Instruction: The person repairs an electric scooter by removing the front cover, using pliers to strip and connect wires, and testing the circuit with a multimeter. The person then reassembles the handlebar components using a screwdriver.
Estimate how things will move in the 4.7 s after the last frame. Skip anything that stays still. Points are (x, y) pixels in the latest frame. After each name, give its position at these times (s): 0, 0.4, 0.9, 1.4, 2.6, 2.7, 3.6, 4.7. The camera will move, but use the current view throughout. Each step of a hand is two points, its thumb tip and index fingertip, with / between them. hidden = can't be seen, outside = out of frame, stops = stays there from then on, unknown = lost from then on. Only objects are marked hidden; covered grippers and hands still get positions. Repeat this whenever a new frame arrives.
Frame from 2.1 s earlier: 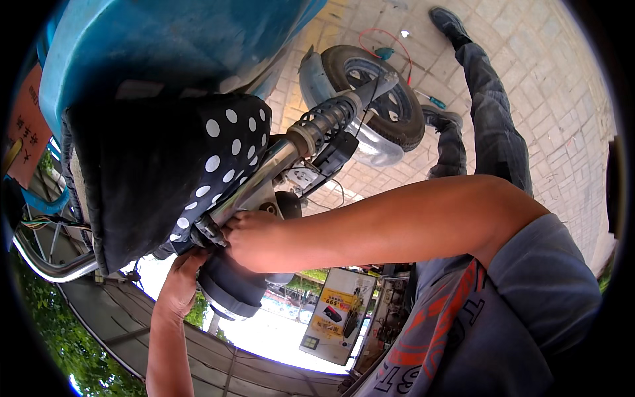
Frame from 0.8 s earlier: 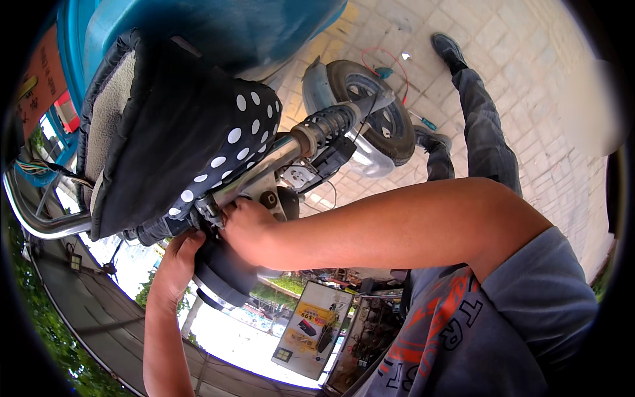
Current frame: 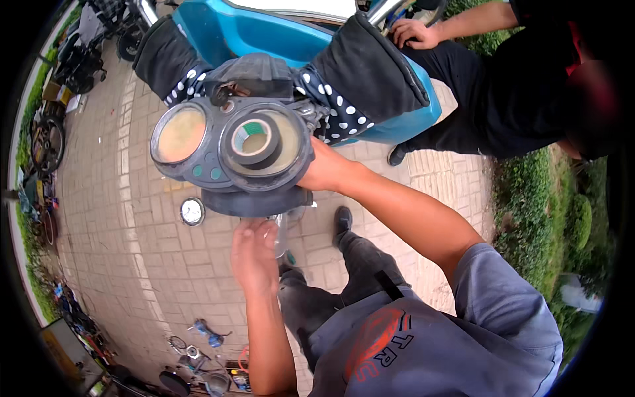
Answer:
colored wire bundle with blue connectors: hidden (247, 173) (266, 156) hidden hidden hidden hidden hidden
left hand: (250, 229)/(256, 215) (263, 174)/(267, 154) (283, 144)/(274, 135) (288, 140)/(274, 130) (248, 155)/(241, 145) (245, 155)/(238, 145) (239, 168)/(232, 157) (237, 164)/(240, 154)
right hand: (275, 166)/(264, 139) (314, 138)/(297, 113) (291, 145)/(278, 118) (294, 150)/(286, 129) (341, 36)/(336, 38) (334, 27)/(329, 25) (416, 6)/(405, 10) outside

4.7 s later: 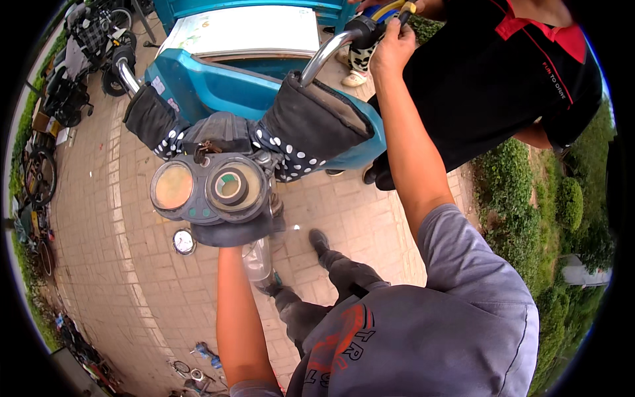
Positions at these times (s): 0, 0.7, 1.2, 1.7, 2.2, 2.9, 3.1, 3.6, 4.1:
yellow and black cutting pliers: (399, 9) (293, 264) (278, 245) (265, 241) (257, 235) (256, 235) (256, 232) (256, 234) (259, 229)
colored wire bundle with blue connectors: hidden hidden (240, 198) (235, 185) (233, 177) stops
left hand: (223, 203)/(225, 193) (205, 180)/(220, 168) (225, 168)/(238, 161) (229, 154)/(237, 154) (232, 148)/(241, 141) (234, 147)/(243, 142) (234, 148)/(244, 143) (237, 158)/(248, 152) (239, 147)/(249, 147)
right hand: (396, 19)/(393, 19) (309, 288)/(293, 273) (277, 244)/(275, 237) (260, 228)/(261, 217) (254, 219)/(257, 214) (253, 218)/(255, 214) (254, 218)/(256, 209) (255, 218)/(259, 214) (265, 216)/(263, 209)

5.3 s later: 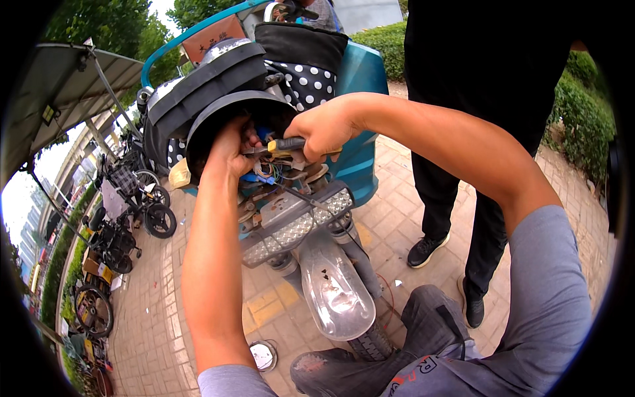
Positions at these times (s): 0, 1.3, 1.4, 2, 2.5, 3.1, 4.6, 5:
yellow and black cutting pliers: (279, 146) (368, 207) (370, 210) (310, 191) (295, 184) (290, 163) (289, 151) (288, 150)
colored wire bundle with blue connectors: (263, 157) (268, 143) (268, 145) (260, 154) stops
left hand: (240, 117)/(248, 120) (272, 142)/(251, 128) (270, 145)/(250, 130) (257, 151)/(243, 129) (255, 151)/(254, 125) (258, 141)/(254, 120) (257, 139)/(252, 117) (255, 137)/(254, 117)
right hand: (311, 162)/(304, 161) (375, 215)/(347, 216) (373, 216)/(348, 219) (307, 202)/(308, 202) (306, 210)/(303, 203) (287, 183)/(286, 190) (291, 168)/(293, 176) (291, 152)/(284, 157)

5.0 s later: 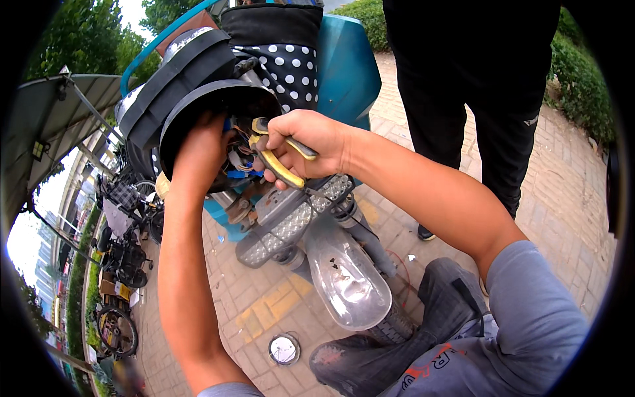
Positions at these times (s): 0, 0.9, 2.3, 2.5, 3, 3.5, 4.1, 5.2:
yellow and black cutting pliers: (265, 142) (271, 146) (257, 153) (257, 148) (287, 164) (276, 157) (287, 127) (281, 133)
colored wire bundle with blue connectors: (240, 154) (242, 152) (235, 149) (234, 149) (245, 158) (224, 139) (241, 148) (233, 143)
left hand: (231, 133)/(226, 112) (231, 129)/(222, 111) (230, 129)/(222, 111) (230, 129)/(220, 110) (230, 146)/(222, 131) (246, 142)/(241, 133) (244, 144)/(246, 139) (265, 143)/(260, 139)
right hand: (269, 144)/(262, 151) (268, 154)/(273, 161) (262, 156)/(252, 157) (260, 155)/(251, 157) (303, 182)/(290, 182) (301, 175)/(285, 177) (323, 142)/(306, 126) (316, 151)/(304, 139)

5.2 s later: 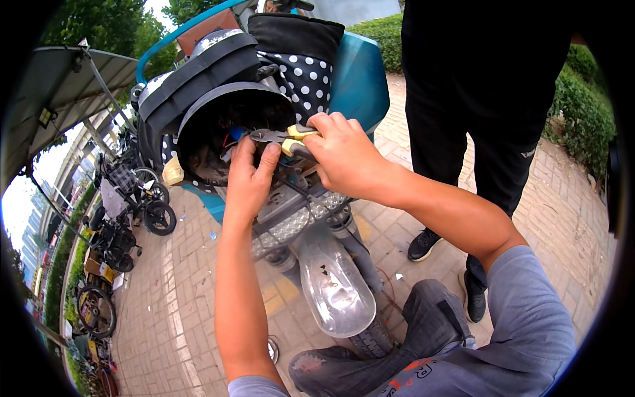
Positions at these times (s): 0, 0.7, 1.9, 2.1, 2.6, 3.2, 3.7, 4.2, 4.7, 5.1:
yellow and black cutting pliers: (293, 139) (393, 212) hidden hidden hidden hidden hidden hidden hidden hidden
colored wire bundle with blue connectors: (246, 142) (254, 140) (242, 141) (245, 145) (234, 129) (237, 129) (236, 131) (236, 135) (232, 140) (234, 142)
left hand: (276, 146)/(271, 142) (261, 150)/(262, 145) (237, 142)/(236, 132) (236, 140)/(231, 132) (232, 127)/(216, 119) (232, 121)/(226, 119) (231, 125)/(229, 121) (226, 132)/(232, 123) (217, 129)/(230, 121) (222, 124)/(228, 111)
right hand: (322, 161)/(313, 148) (400, 233)/(394, 218) (248, 144)/(251, 141) (251, 149)/(254, 147) (246, 128)/(245, 127) (247, 123)/(248, 124) (243, 123)/(242, 117) (242, 124)/(240, 119) (240, 125)/(239, 123) (240, 120)/(243, 120)

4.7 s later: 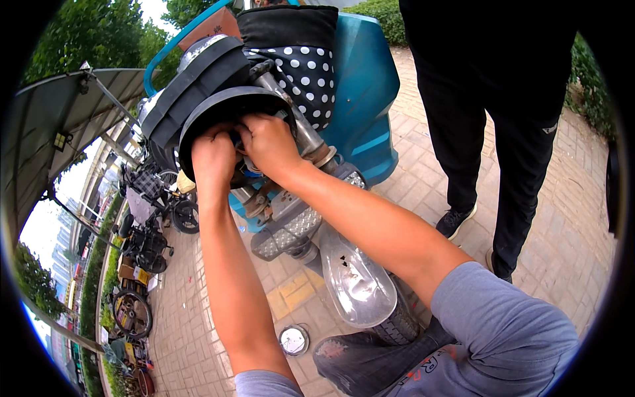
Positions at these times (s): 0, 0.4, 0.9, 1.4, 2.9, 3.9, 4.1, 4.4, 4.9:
left hand: (221, 134)/(234, 123) (226, 128)/(230, 114) (236, 127)/(237, 113) (238, 125)/(236, 114) (233, 122)/(231, 104) (230, 117)/(230, 110) (231, 119)/(232, 113) (231, 125)/(232, 115) (233, 127)/(233, 117)

